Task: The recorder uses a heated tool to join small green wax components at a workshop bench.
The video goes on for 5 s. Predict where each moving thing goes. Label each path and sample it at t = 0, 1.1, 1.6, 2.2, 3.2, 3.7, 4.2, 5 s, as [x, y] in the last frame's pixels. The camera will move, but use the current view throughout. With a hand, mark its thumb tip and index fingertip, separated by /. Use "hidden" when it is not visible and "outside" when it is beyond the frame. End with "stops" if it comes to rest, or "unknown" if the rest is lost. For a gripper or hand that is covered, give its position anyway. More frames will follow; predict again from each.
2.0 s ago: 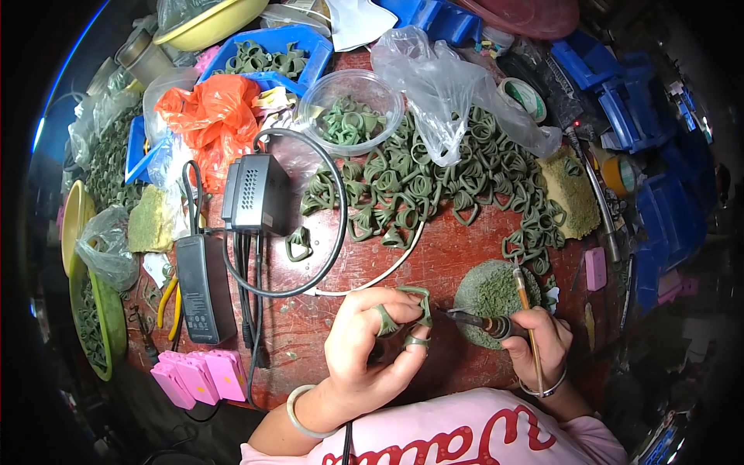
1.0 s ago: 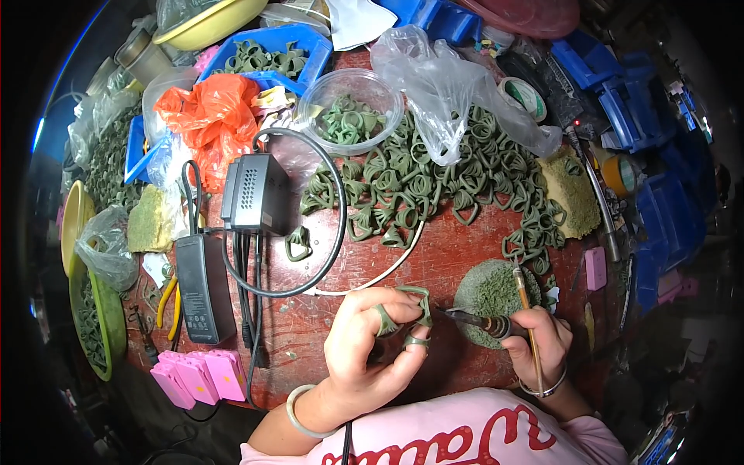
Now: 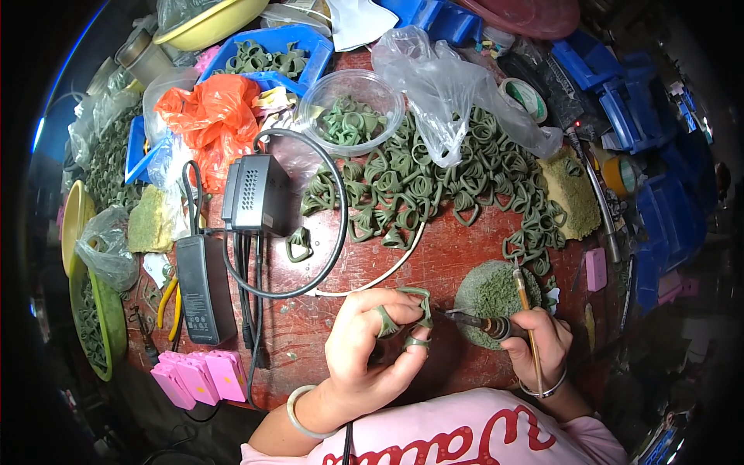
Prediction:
soldering iron: hidden [501, 317] [474, 309] [518, 307] [505, 310] [502, 308] [557, 292] [493, 316]
wooden-handled carving knife: hidden [535, 322] [508, 314] [543, 342] [526, 324] [527, 321] [570, 318] [519, 320]
green wax ring: [420, 307] [423, 306] [443, 342] [466, 340] [463, 341] [463, 336] [462, 334] [459, 330]
green wax ring: [386, 323] [385, 303] [402, 322] [367, 339] [73, 318] hidden hidden hidden
green wax ring: [416, 342] [416, 334] [427, 369] [404, 367] hidden hidden hidden hidden
left hand: [417, 330]/[411, 314] [415, 324]/[406, 302] [435, 361]/[433, 332] [416, 361]/[396, 350] [70, 310]/[68, 309] [62, 304]/[62, 302] [226, 386]/[227, 372] [441, 351]/[444, 322]

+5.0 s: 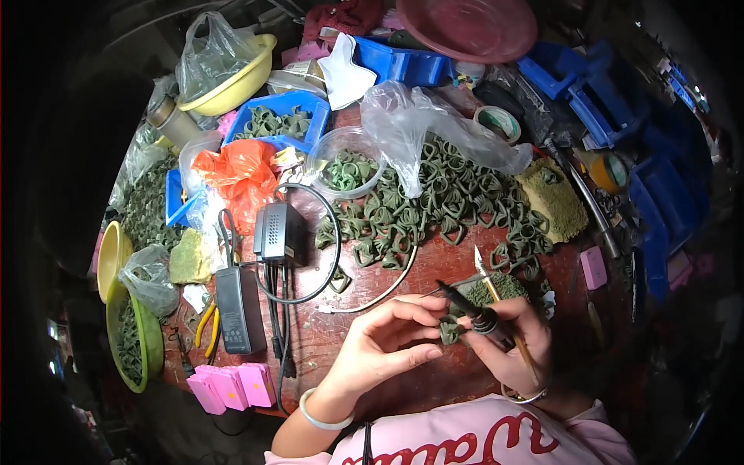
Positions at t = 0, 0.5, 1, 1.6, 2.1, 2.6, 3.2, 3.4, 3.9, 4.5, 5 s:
wooden-handled carving knife: [506, 320] [505, 316] [522, 325] stops
green wax ring: [449, 331] [429, 323] [414, 306] stops
left hand: [432, 350]/[432, 324] [435, 346]/[424, 314] [422, 329]/[406, 302] stops
right hand: [470, 334]/[483, 318] [466, 329]/[480, 312] [484, 340]/[506, 319] stops

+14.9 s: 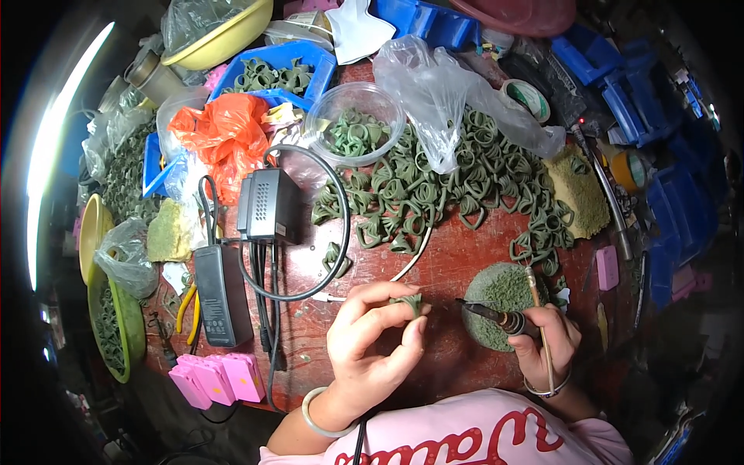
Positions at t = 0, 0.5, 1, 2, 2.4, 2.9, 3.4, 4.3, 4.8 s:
soldering iron: [507, 321] [506, 321] [511, 320] [487, 294] [475, 305] [474, 299] [470, 301] [486, 326] [482, 324]
wooden-handled carving knife: [542, 327] [541, 326] [543, 325] [521, 320] [504, 312] [506, 307] [504, 313] [530, 329] [527, 329]
green wax ring: [410, 303] [398, 305] [386, 307] [414, 309] [411, 308] [409, 303] [415, 308] [384, 288] [382, 288]
green wax ring: [336, 259] [332, 259] [417, 297] [449, 330] [440, 337] [446, 334] [443, 332] [417, 302] [414, 301]
left hand: [418, 319]/[413, 312] [337, 261]/[318, 257] [417, 317]/[402, 308] [441, 349]/[435, 306] [424, 339]/[430, 309] [432, 351]/[430, 304] [438, 354]/[434, 305] [417, 326]/[397, 283] [416, 326]/[396, 283]
right hand: [499, 338]/[525, 316] [499, 339]/[523, 316] [501, 337]/[525, 316] [465, 325]/[479, 302] [459, 335]/[474, 309] [458, 334]/[474, 302] [456, 338]/[472, 306] [491, 339]/[512, 317] [486, 340]/[508, 317]

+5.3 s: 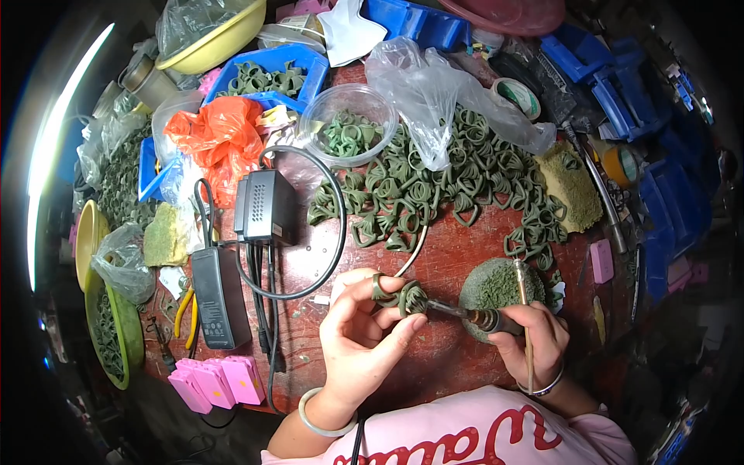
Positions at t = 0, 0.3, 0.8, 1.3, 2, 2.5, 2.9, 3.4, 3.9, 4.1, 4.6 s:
soldering iron: [481, 319] [488, 321] [536, 304] [514, 345] [490, 358] [484, 371] [472, 377] [601, 274] [450, 299] [448, 298] [454, 296]
wooden-handled carving knife: [527, 323] [531, 323] [558, 303] [528, 318] [519, 327] [525, 330] [521, 337] [566, 278] [495, 309] stops
green wax ring: [379, 287] [377, 287] [389, 287] [395, 286] [402, 289] [400, 291] [401, 291] [385, 284] [391, 287] [397, 293] [392, 285]
green wax ring: [412, 299] [411, 299] [423, 308] [428, 306] [433, 310] [433, 311] [435, 311] [422, 308] [423, 305] [425, 310] [432, 312]
left hand: [415, 325]/[395, 283] [414, 324]/[393, 283] [415, 322]/[402, 281] [416, 318]/[402, 281] [420, 323]/[409, 285] [420, 325]/[409, 284] [420, 325]/[409, 285] [414, 327]/[396, 277] [417, 327]/[402, 280] [425, 334]/[410, 285] [429, 342]/[403, 277]
right hand: [484, 334]/[506, 311] [488, 336]/[510, 311] [511, 315]/[524, 286] [483, 327]/[480, 320] [476, 335]/[469, 327] [471, 348]/[470, 329] [466, 358]/[465, 331] [542, 283]/[527, 275] [451, 319]/[464, 298] stops

